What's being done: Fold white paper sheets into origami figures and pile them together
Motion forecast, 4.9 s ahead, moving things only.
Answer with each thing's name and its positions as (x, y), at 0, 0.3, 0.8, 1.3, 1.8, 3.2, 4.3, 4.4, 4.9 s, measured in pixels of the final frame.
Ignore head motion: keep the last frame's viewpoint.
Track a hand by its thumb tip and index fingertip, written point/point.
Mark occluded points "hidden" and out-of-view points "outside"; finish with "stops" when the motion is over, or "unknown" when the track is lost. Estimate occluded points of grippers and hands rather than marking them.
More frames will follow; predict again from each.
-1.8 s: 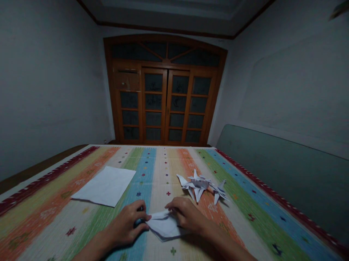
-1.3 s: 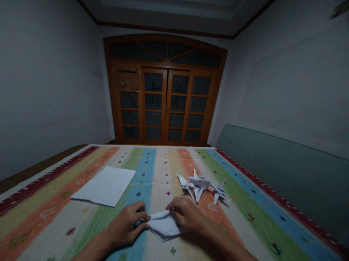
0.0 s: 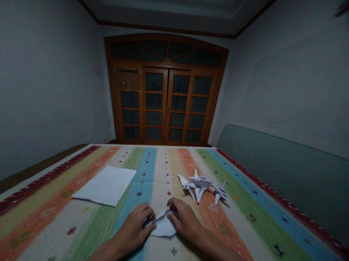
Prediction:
left hand: (153, 227)/(153, 226) (153, 223)/(154, 225) (151, 240)/(156, 237) (154, 231)/(159, 221) (153, 228)/(159, 214) (161, 220)/(163, 215) (158, 225)/(163, 225) (157, 231)/(163, 225) (156, 236)/(163, 236)
right hand: (170, 217)/(166, 209) (174, 223)/(166, 216) (170, 242)/(166, 237) (172, 234)/(167, 211) (177, 222)/(166, 203) (168, 216)/(162, 210) (170, 216)/(169, 211) (170, 215)/(167, 212) (171, 221)/(163, 215)

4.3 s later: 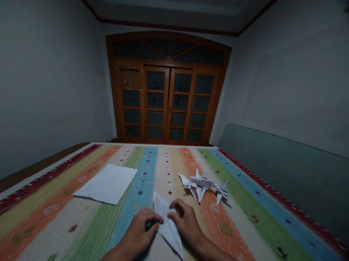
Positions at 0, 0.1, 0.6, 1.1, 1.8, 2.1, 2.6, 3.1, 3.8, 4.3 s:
partly folded white paper crane: (166, 224) (167, 224) (166, 225) (164, 223) (164, 217) (164, 215) stops
left hand: (159, 224)/(164, 224) (158, 230)/(164, 224) (157, 235)/(164, 235) (158, 233)/(164, 231) (160, 217)/(160, 221) (157, 213)/(157, 216) (155, 213)/(161, 208) (155, 214)/(164, 213) (155, 212)/(163, 211) (154, 212)/(159, 208)
right hand: (171, 215)/(170, 210) (171, 214)/(168, 211) (172, 220)/(164, 215) (165, 243)/(163, 227) (173, 223)/(166, 221) (176, 217)/(171, 217) (178, 215)/(172, 211) (177, 214)/(169, 215) (178, 218)/(167, 215) (180, 220)/(166, 210)

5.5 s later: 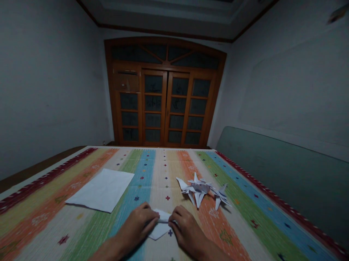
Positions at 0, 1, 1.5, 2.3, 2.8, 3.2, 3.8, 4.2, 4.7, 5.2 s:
partly folded white paper crane: (162, 223) (161, 226) (163, 216) (160, 221) (162, 222) (161, 222) stops
left hand: (156, 219)/(161, 222) (152, 225)/(154, 221) (152, 219)/(155, 226) (153, 235)/(160, 241) (156, 229)/(159, 231) (154, 228)/(154, 232) (153, 230)/(158, 223) (155, 227)/(164, 222) (157, 232)/(160, 235) (155, 224)/(161, 226)
right hand: (172, 224)/(167, 225) (173, 223)/(170, 219) (178, 222)/(169, 209) (167, 231)/(164, 232) (170, 226)/(165, 229) (172, 225)/(168, 223) (172, 224)/(168, 218) (172, 224)/(169, 224) (172, 227)/(163, 229) (170, 228)/(166, 230)

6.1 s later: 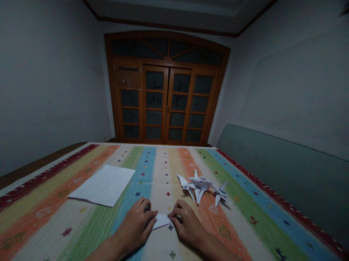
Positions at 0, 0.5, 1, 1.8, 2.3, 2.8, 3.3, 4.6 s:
partly folded white paper crane: (160, 220) (159, 221) (159, 220) (159, 224) (160, 223) (160, 219) (161, 218) (164, 210)
left hand: (153, 218)/(159, 217) (152, 221)/(154, 216) (151, 214)/(151, 213) (152, 225)/(155, 220) (156, 223)/(159, 217) (165, 209)/(158, 208) (162, 210)/(159, 206) (159, 217)/(164, 218)
right hand: (172, 219)/(168, 220) (174, 218)/(170, 219) (171, 219)/(171, 218) (168, 226)/(163, 218) (171, 219)/(166, 214) (161, 214)/(164, 205) (164, 215)/(164, 202) (173, 214)/(166, 215)

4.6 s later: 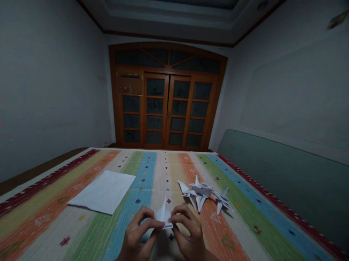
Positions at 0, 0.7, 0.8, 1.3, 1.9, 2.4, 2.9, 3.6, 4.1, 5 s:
partly folded white paper crane: (164, 218) (164, 214) (165, 215) (165, 221) (165, 220) (163, 221) (163, 227) stops
left hand: (159, 226)/(164, 227) (162, 219)/(157, 219) (162, 220)/(159, 221) (162, 226)/(163, 229) (159, 232)/(165, 230) (159, 233)/(163, 221) (157, 229)/(157, 212) (159, 233)/(161, 242) (159, 230)/(161, 235) (157, 233)/(165, 237)
right hand: (173, 223)/(167, 224) (171, 224)/(168, 218) (171, 222)/(170, 212) (170, 224)/(168, 224) (168, 229)/(169, 237) (165, 229)/(167, 240) (169, 227)/(167, 231) (166, 229)/(164, 226) (171, 234)/(168, 234) (163, 230)/(162, 229)

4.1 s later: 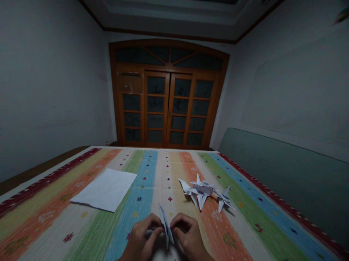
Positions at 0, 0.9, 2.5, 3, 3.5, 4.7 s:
right hand: (173, 231)/(170, 231) (165, 227)/(164, 226) (180, 223)/(173, 220) (175, 221)/(171, 222) (175, 221)/(172, 223) (162, 238)/(164, 231)

